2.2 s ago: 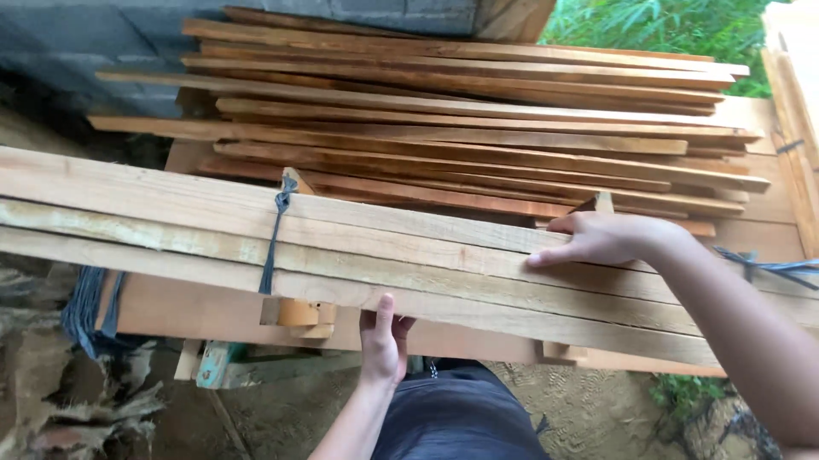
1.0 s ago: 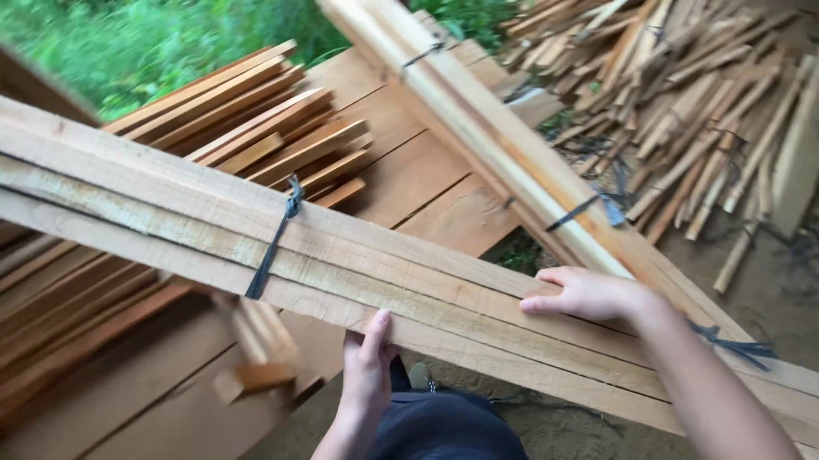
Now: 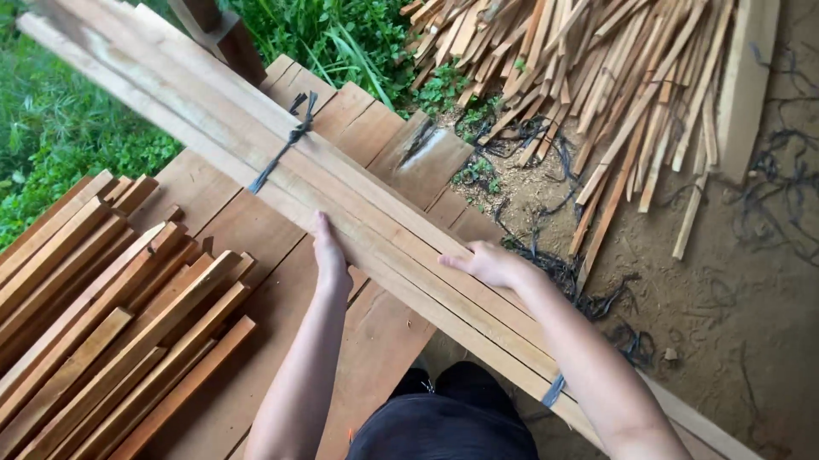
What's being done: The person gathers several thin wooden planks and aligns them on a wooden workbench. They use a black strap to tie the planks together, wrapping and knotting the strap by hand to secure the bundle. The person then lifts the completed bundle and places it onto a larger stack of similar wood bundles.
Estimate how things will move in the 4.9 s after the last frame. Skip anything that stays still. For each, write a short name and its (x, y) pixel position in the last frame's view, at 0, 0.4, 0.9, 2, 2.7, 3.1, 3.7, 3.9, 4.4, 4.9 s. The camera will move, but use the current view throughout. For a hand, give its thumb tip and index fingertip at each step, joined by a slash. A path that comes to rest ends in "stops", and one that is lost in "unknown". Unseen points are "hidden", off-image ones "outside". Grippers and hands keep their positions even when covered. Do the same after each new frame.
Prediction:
tied bundle of wooden planks: (390, 243) (389, 230) (397, 230) (410, 231) (401, 230) (401, 237) (409, 250) (407, 233) stops
left hand: (320, 206)/(329, 224) (336, 189)/(348, 217) (333, 204)/(335, 217) (363, 228)/(367, 231) (364, 235)/(361, 237) (366, 239)/(366, 240) (335, 289)/(301, 278) (324, 319)/(288, 311) (305, 397)/(261, 397) outside
right hand: (436, 262)/(458, 267) (439, 245)/(465, 257) (438, 236)/(465, 244) (436, 223)/(456, 226) (428, 222)/(439, 227) (428, 231)/(443, 218) (382, 276)/(380, 254) (373, 308)/(367, 284) (337, 401)/(329, 376) outside

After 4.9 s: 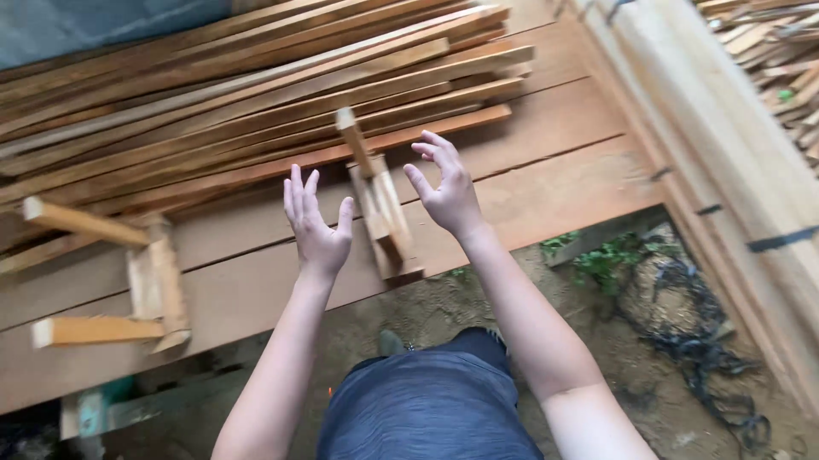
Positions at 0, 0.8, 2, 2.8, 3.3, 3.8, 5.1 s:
long tan wooden plank: (243, 128) (243, 128) (243, 128) (241, 134) (237, 105) (213, 69) (206, 72)
short yellowish wooden plank: (224, 149) (224, 149) (224, 149) (224, 149) (224, 149) (224, 149) (201, 115)
left hand: (352, 201)/(318, 172) (216, 188)/(188, 173) (220, 213)/(208, 199) (214, 158)/(195, 137) (189, 127)/(184, 117) (169, 83)/(150, 68) (148, 134)/(145, 130)
right hand: (407, 168)/(412, 146) (267, 179)/(271, 164) (269, 190)/(278, 182) (284, 132)/(283, 96) (277, 92)/(269, 71) (260, 61)/(256, 30) (257, 99)/(257, 81)

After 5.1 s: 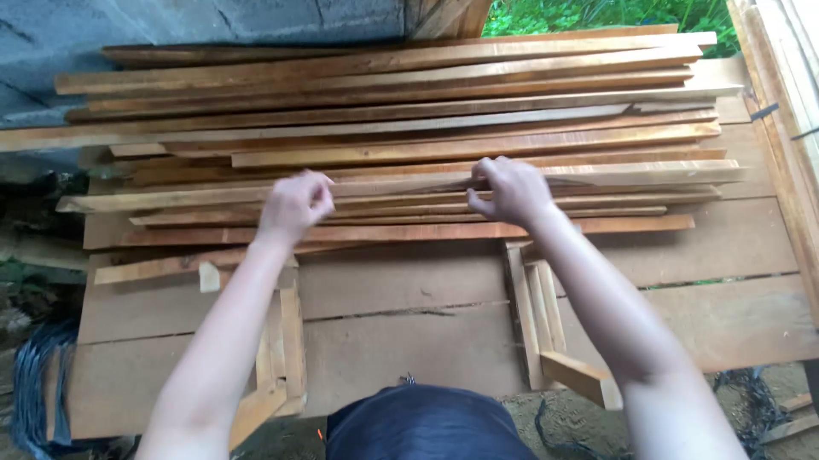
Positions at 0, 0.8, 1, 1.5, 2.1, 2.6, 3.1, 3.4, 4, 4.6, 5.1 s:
short yellowish wooden plank: (397, 188) (420, 282) (418, 289) (404, 310) (406, 351) stops
left hand: (328, 194)/(328, 189) (343, 305)/(341, 289) (356, 307)/(357, 289) (362, 322)/(356, 301) (363, 365)/(354, 345) (373, 363)/(354, 341) (372, 364)/(352, 340) (373, 367)/(352, 343) (379, 365)/(364, 347) stops
right hand: (471, 192)/(480, 173) (491, 289)/(502, 270) (472, 294)/(483, 278) (452, 316)/(460, 296) (448, 360)/(457, 339) (448, 364)/(457, 344) (449, 363)/(457, 342) (450, 365)/(457, 345) (445, 360)/(453, 342) stops

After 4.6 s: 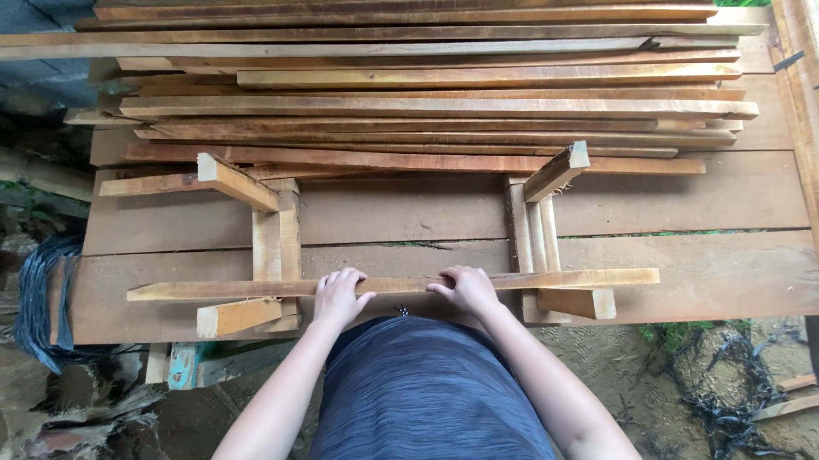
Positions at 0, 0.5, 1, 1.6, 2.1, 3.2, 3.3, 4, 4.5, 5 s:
reddish-brown wooden plank: (416, 161) (416, 161) (416, 161) (416, 161) (416, 161) (416, 161) (416, 161) (406, 166) (397, 125) (393, 236)
left hand: (371, 296)/(364, 279) (370, 298)/(360, 284) (375, 296)/(368, 275) (379, 295)/(367, 280) (378, 294)/(367, 281) (380, 298)/(368, 285) (381, 294)/(368, 285) (350, 188)/(342, 157) (322, 138)/(322, 112) (321, 256)/(319, 230)
right hand: (433, 288)/(442, 277) (433, 295)/(443, 278) (424, 292)/(439, 274) (418, 293)/(447, 290) (417, 292)/(446, 290) (419, 290)/(447, 292) (420, 284)/(444, 288) (457, 183)/(464, 156) (467, 142)/(471, 112) (472, 247)/(472, 221)

